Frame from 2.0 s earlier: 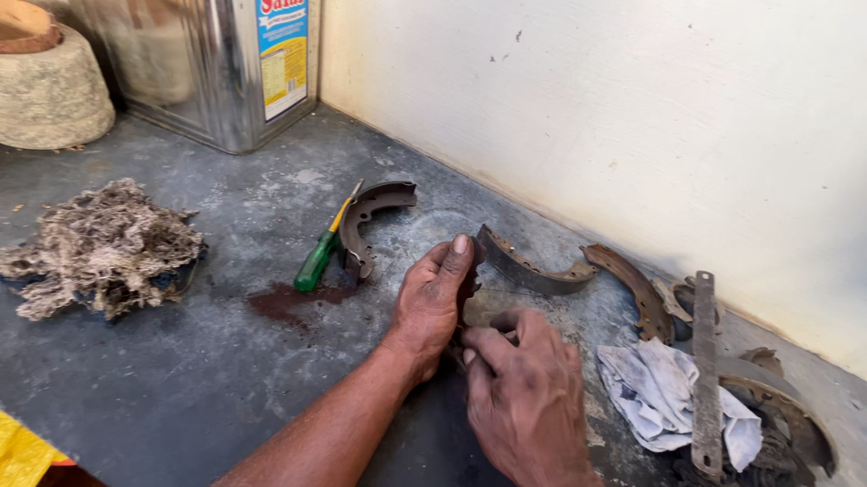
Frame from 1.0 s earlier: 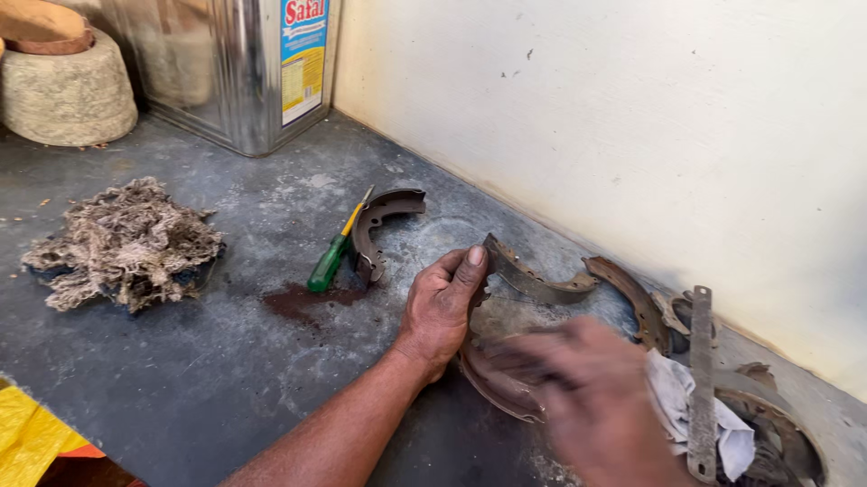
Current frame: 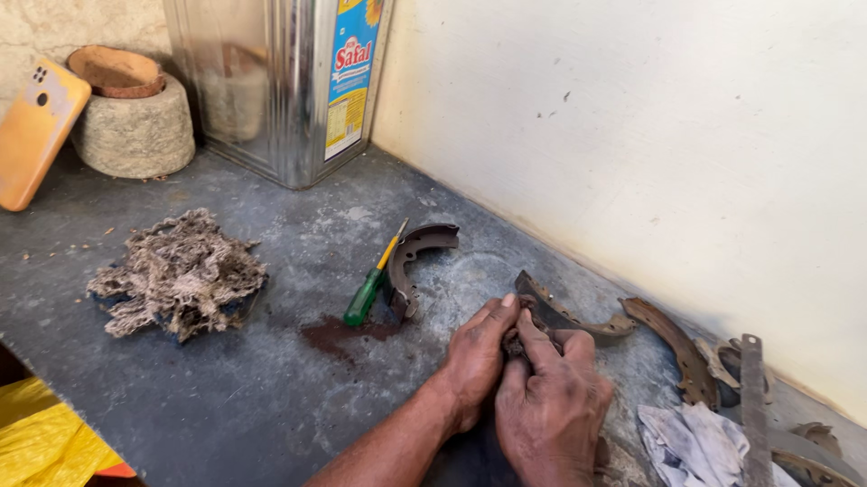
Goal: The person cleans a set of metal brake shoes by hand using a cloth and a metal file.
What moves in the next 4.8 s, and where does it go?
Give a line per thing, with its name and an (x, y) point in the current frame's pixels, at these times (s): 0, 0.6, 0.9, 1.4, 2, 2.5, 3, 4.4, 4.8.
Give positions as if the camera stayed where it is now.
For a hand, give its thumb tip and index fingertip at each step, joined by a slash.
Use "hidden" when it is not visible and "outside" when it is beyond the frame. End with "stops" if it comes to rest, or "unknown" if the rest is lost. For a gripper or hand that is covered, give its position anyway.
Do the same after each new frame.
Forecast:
rusty curved brake shoe: (507, 363) (512, 393) (526, 413) (510, 378) (525, 416) (515, 395) (504, 408) (499, 411) (524, 405)
dark brown cleaning rag: (519, 344) (535, 441) (609, 385) (522, 389) (639, 416) (633, 450) (514, 312) (530, 385) (550, 337)
left hand: (507, 294)/(535, 311) (503, 293)/(529, 300) (512, 296)/(519, 302) (508, 292)/(529, 300) (541, 307)/(549, 306) (498, 281)/(525, 303) (497, 286)/(524, 298) (512, 295)/(536, 306) (518, 293)/(550, 301)
right hand: (522, 360)/(528, 317) (561, 453)/(524, 424) (617, 416)/(609, 411) (549, 431)/(527, 410) (666, 412)/(638, 388) (673, 450)/(666, 419) (527, 327)/(522, 300) (502, 394)/(519, 386) (538, 341)/(555, 327)

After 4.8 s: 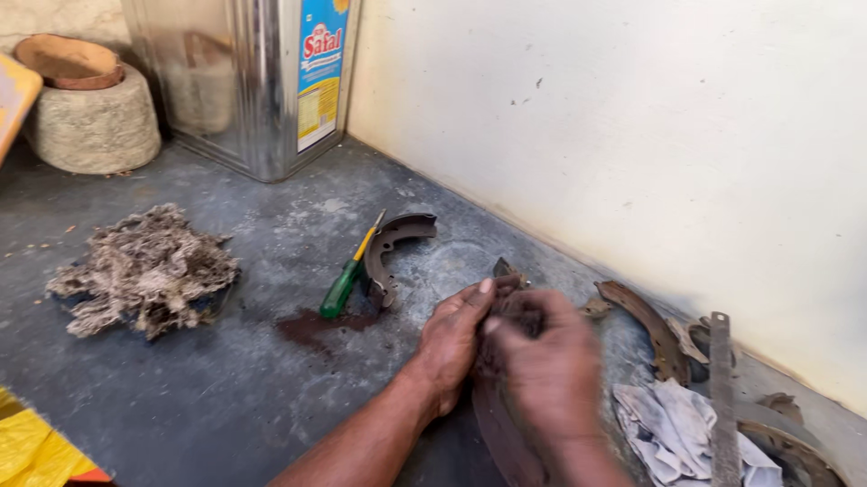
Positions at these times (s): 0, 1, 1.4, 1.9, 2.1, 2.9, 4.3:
rusty curved brake shoe: (489, 392) (475, 395) (470, 397) (518, 384) (518, 377) (560, 279) (513, 246)
dark brown cleaning rag: (512, 325) (509, 374) (490, 373) (537, 382) (536, 376) hidden hidden
left hand: (481, 282)/(513, 289) (452, 270)/(487, 286) (478, 280)/(477, 289) (569, 282)/(568, 288) (568, 270)/(564, 280) (611, 111)/(613, 137) (527, 61)/(528, 101)
right hand: (501, 329)/(518, 314) (521, 353)/(518, 334) (483, 394)/(485, 368) (544, 391)/(541, 343) (544, 400)/(541, 364) (389, 387)/(383, 370) (496, 367)/(494, 351)

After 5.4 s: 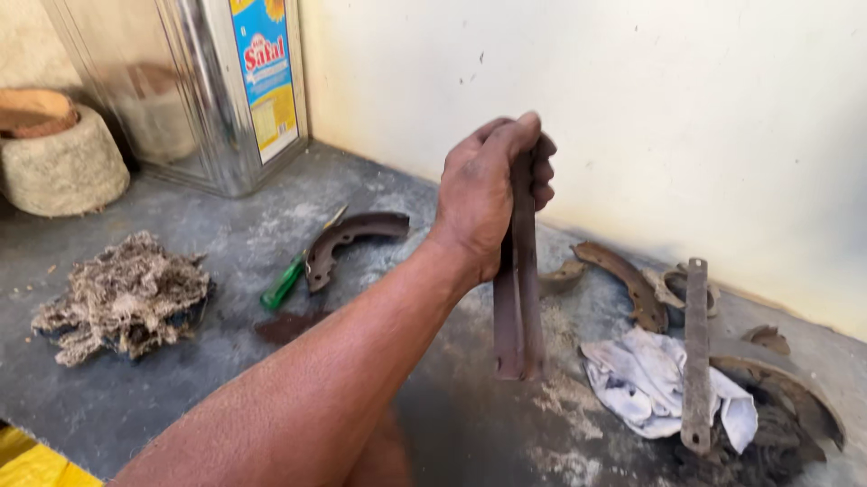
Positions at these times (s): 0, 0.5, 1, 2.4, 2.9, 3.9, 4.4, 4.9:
rusty curved brake shoe: (516, 261) (512, 333) (513, 329) (503, 337) (512, 344) (504, 339) (492, 335) (491, 334)
long flat metal file: (696, 354) (696, 354) (696, 354) (696, 354) (693, 342) (697, 342) (608, 294) (557, 380)
left hand: (530, 118)/(539, 146) (512, 221)/(522, 241) (519, 226)/(526, 244) (524, 232)/(532, 256) (547, 242)/(559, 268) (530, 232)/(549, 257) (523, 229)/(545, 258) (531, 229)/(553, 258)
right hand: (493, 411)/(479, 373) (578, 326)/(569, 306) (565, 311)/(563, 292) (578, 321)/(583, 300) (679, 338)/(728, 321) (684, 356)/(726, 318) (639, 376)/(637, 317) (545, 391)/(543, 353)

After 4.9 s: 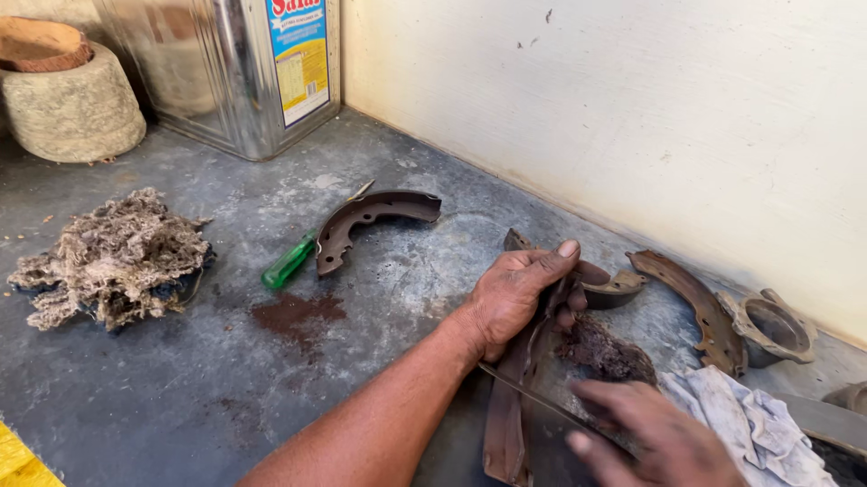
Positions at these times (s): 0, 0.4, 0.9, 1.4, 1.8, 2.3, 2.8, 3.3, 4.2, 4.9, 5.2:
rusty curved brake shoe: (516, 369) (517, 368) (519, 373) (520, 378) (524, 379) (528, 377) (525, 373) (527, 367) (562, 359) (552, 361) (552, 360)
long flat metal file: (596, 430) (609, 425) (616, 427) (607, 455) (660, 456) (662, 459) (664, 462) (694, 474) outside outside outside
left hand: (575, 243)/(601, 280) (579, 248)/(602, 281) (574, 244)/(603, 277) (574, 245)/(600, 283) (582, 246)/(608, 282) (577, 243)/(605, 280) (574, 242)/(605, 282) (571, 239)/(595, 272) (620, 294)/(612, 255) (616, 306)/(623, 262) (620, 305)/(627, 266)
right hand: (580, 443)/(580, 394) (573, 409)/(577, 401) (560, 407)/(573, 406) (544, 425)/(563, 421) (542, 423)/(560, 413) (597, 423)/(590, 403) (533, 397)/(552, 406) (536, 386)/(562, 398) (561, 387)/(579, 390) (542, 393)/(561, 399) (538, 400)/(561, 407)

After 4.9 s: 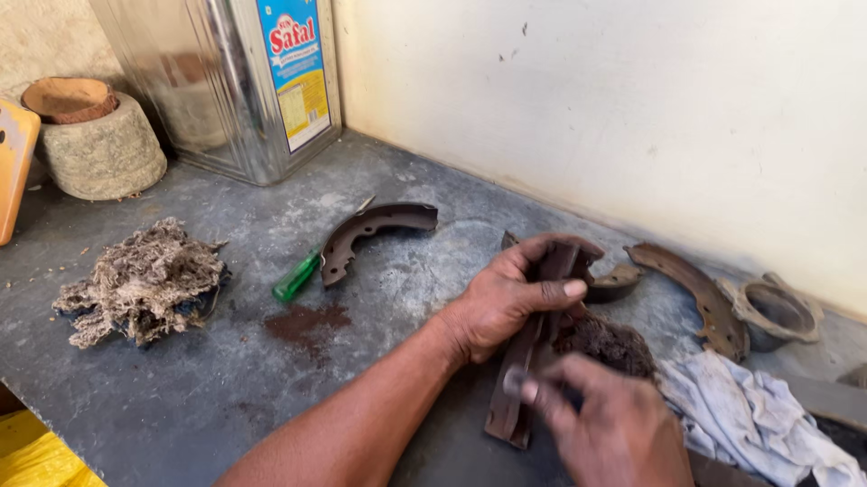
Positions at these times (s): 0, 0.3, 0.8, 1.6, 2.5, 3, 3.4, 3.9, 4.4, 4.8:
long flat metal file: (657, 448) (662, 453) (663, 459) (680, 455) (679, 460) (674, 463) (680, 443) (695, 450) (687, 435) (684, 438)
left hand: (580, 290)/(589, 250) (583, 289)/(593, 253) (582, 289)/(591, 252) (579, 286)/(586, 255) (579, 292)/(587, 264) (575, 285)/(580, 260) (572, 283)/(578, 259) (561, 276)/(568, 252) (559, 269)/(562, 247) (558, 272)/(562, 248)
right hand: (523, 375)/(544, 381) (519, 381)/(543, 388) (521, 382)/(543, 387) (526, 378)/(550, 382) (526, 386)/(549, 384) (520, 418)/(530, 411) (520, 433)/(534, 428) (531, 424)/(543, 411) (527, 421)/(538, 417) (538, 433)/(550, 425)

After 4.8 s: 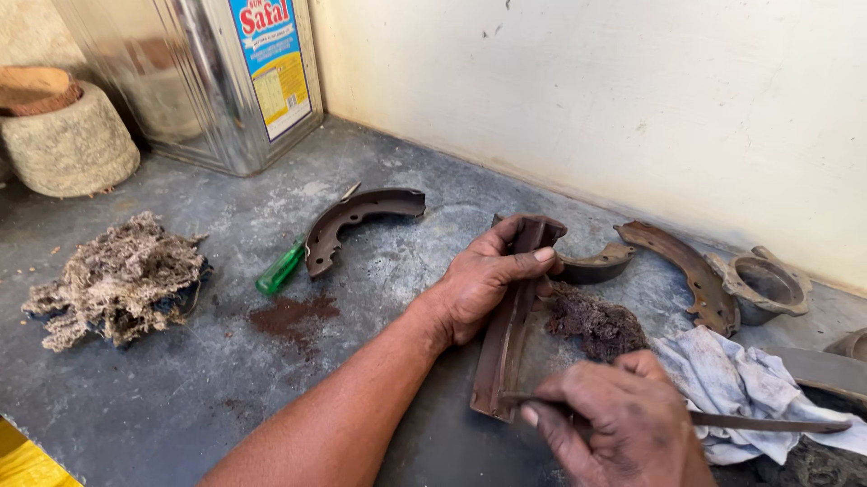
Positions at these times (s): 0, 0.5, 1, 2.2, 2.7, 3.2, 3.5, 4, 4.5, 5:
long flat metal file: (680, 417) (679, 416) (676, 416) (666, 417) (672, 420) (676, 424) (504, 416) (519, 421) (515, 391) (675, 416)
left hand: (549, 254)/(552, 230) (551, 254)/(554, 230) (551, 256)/(555, 233) (552, 258)/(556, 236) (555, 256)/(561, 235) (554, 257)/(558, 236) (556, 258)/(559, 237) (557, 258)/(563, 237) (555, 240)/(568, 243) (546, 229)/(566, 241)
right hand: (533, 419)/(545, 410) (533, 418)/(549, 407) (525, 412)/(540, 404) (515, 424)/(533, 413) (518, 427)/(532, 413) (524, 429)/(530, 413) (524, 428)/(529, 416) (542, 427)/(549, 417) (534, 399)/(536, 391) (541, 380)/(543, 373)

